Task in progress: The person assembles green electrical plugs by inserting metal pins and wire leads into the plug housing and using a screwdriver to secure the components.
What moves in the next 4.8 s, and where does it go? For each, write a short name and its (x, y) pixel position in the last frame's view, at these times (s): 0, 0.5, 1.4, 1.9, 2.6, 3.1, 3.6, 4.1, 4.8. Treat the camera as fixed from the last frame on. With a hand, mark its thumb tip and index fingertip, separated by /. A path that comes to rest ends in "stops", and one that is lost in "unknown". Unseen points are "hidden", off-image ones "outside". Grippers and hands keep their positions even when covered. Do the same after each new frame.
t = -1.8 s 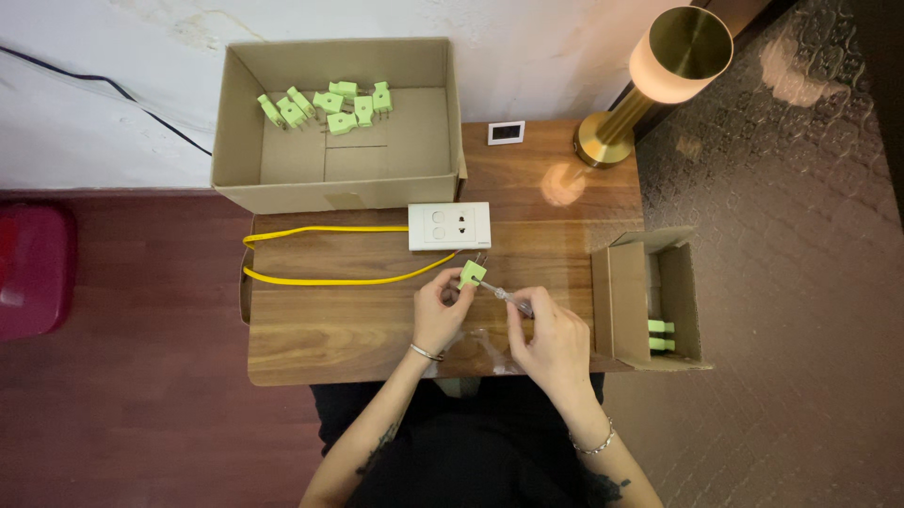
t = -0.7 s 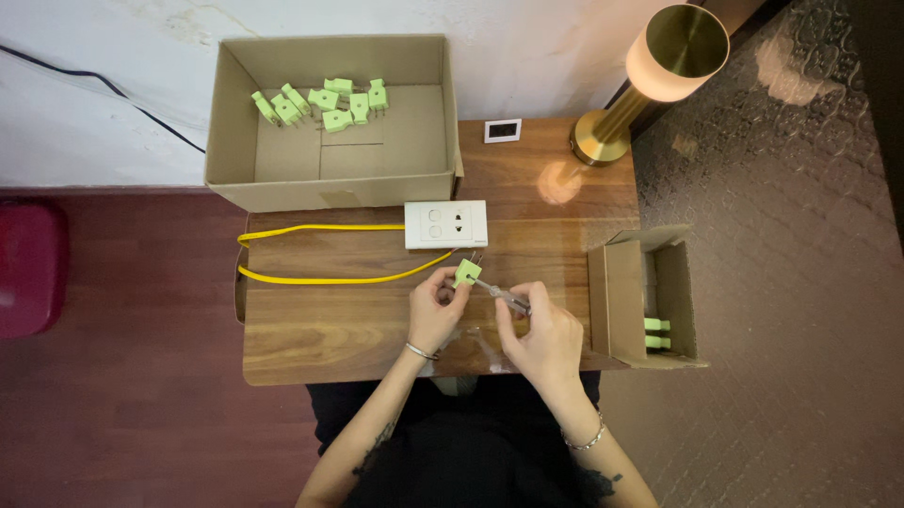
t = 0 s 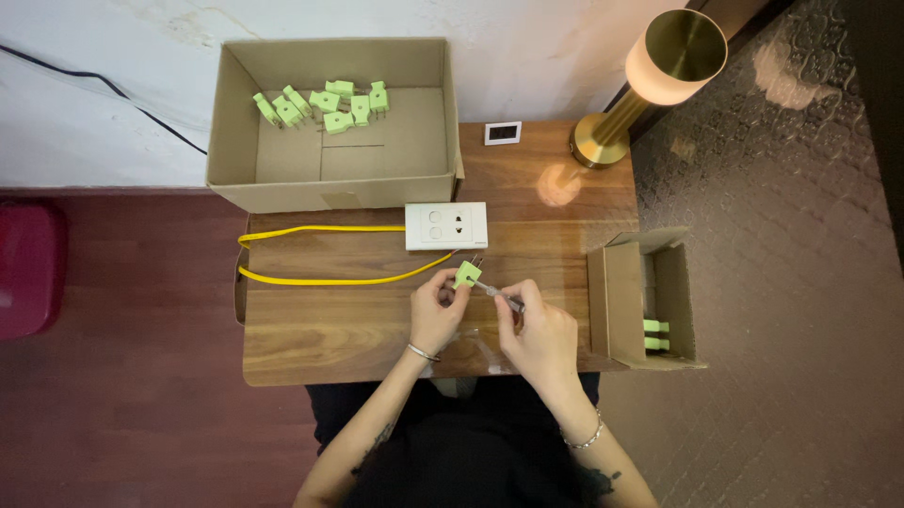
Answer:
green electrical plug: (468, 275) (467, 276) (470, 275) (467, 276) (623, 308) (672, 308) hidden hidden hidden
clear-handled screwdriver: (496, 294) (495, 295) (522, 298) (523, 257) stops
left hand: (465, 287)/(466, 275) (464, 288)/(465, 276) (468, 285)/(469, 277) (466, 284)/(464, 275) (617, 325)/(621, 304) (665, 331)/(668, 306) (640, 301)/(639, 305) (642, 304)/(638, 313) (515, 145)/(496, 152)
right hand: (499, 303)/(508, 299) (494, 302)/(501, 301) (526, 304)/(529, 302) (525, 274)/(537, 271) (533, 267)/(540, 258) (544, 267)/(544, 261) (553, 263)/(552, 258) (556, 265)/(554, 259) (548, 265)/(545, 257)

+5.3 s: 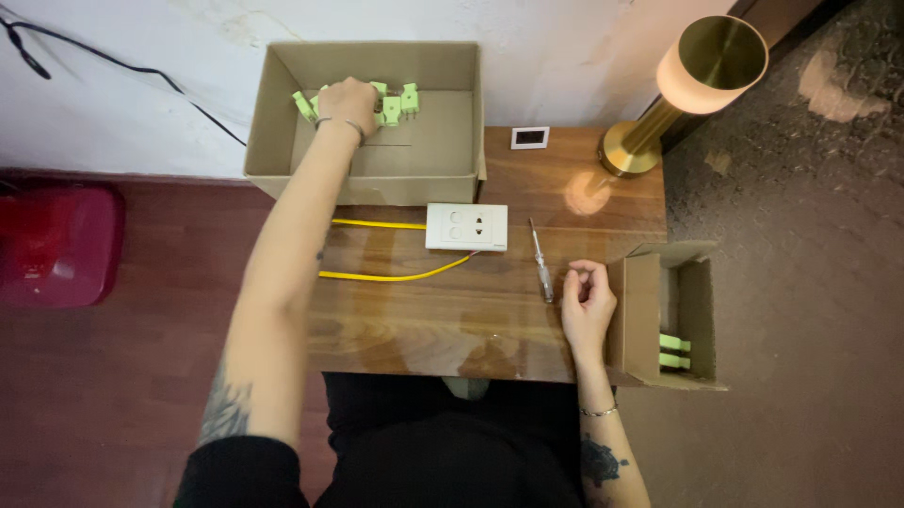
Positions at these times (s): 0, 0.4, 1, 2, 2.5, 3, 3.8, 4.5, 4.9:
clear-handled screwdriver: (541, 261) (541, 261) (541, 261) (541, 261) (541, 261) (537, 264) (547, 270) (524, 279) (517, 277)
green electrical plug: (390, 122) (406, 122) (436, 123) (488, 287) stops
left hand: (360, 112)/(365, 109) (364, 116)/(362, 115) (428, 145)/(422, 116) (489, 301)/(484, 279) (496, 306)/(487, 282) stops
right hand: (574, 274)/(572, 270) (573, 277)/(571, 271) (570, 280)/(568, 275) (566, 281)/(564, 275) (564, 281)/(562, 274) (552, 277)/(552, 271) (546, 280)/(559, 279) (513, 277)/(521, 276) (505, 275)/(513, 274)

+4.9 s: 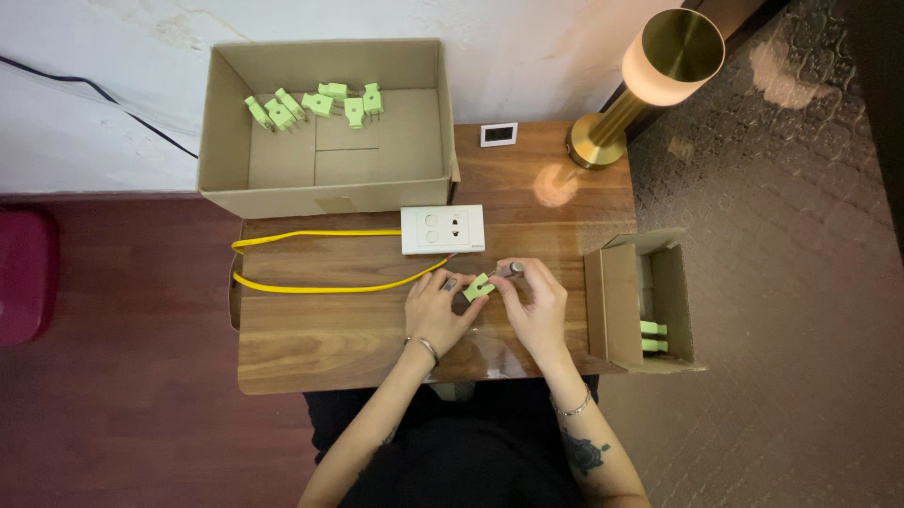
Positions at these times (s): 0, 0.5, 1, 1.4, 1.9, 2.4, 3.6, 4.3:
right hand: (491, 274)/(498, 272) (490, 274)/(497, 270) (486, 272)/(489, 256) (480, 268)/(491, 260) (478, 278)/(475, 275) (505, 285)/(484, 259) (491, 279)/(471, 252) (494, 277)/(472, 256)

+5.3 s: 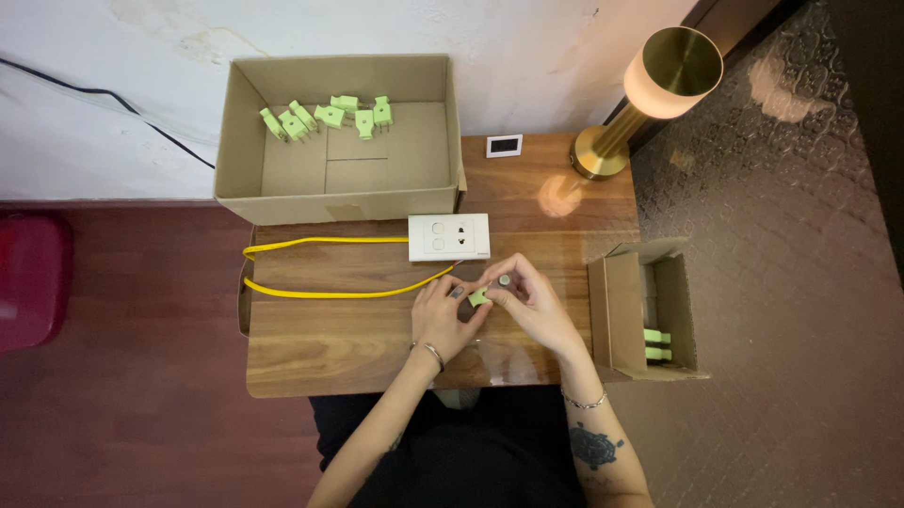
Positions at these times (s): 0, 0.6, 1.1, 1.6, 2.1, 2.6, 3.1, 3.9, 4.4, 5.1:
right hand: (482, 291)/(489, 278) (486, 295)/(485, 264) (499, 281)/(483, 272) (481, 296)/(491, 280) (489, 292)/(486, 257) (493, 287)/(485, 278) (486, 293)/(489, 273) (489, 293)/(488, 260) (494, 285)/(479, 278) (486, 290)/(485, 279)

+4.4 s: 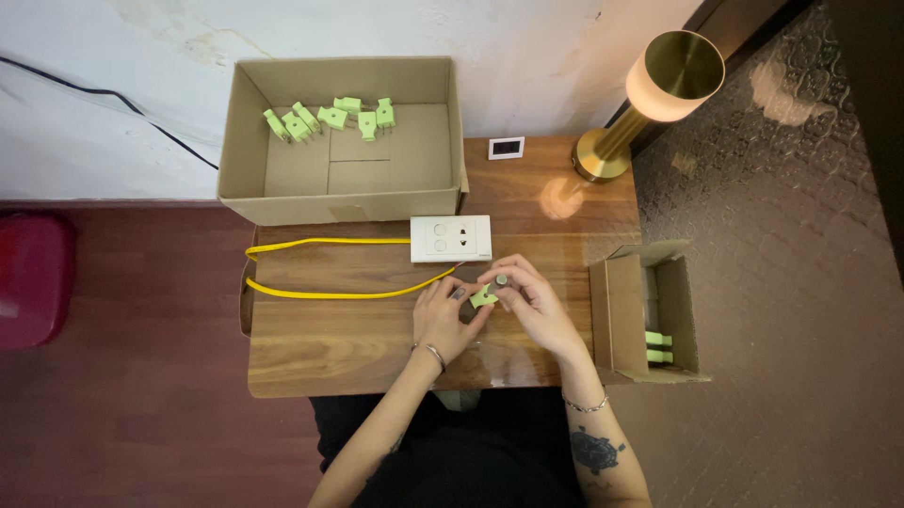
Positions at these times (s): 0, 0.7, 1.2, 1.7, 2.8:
right hand: (496, 286)/(481, 280) (487, 292)/(487, 281) (488, 293)/(489, 270) stops

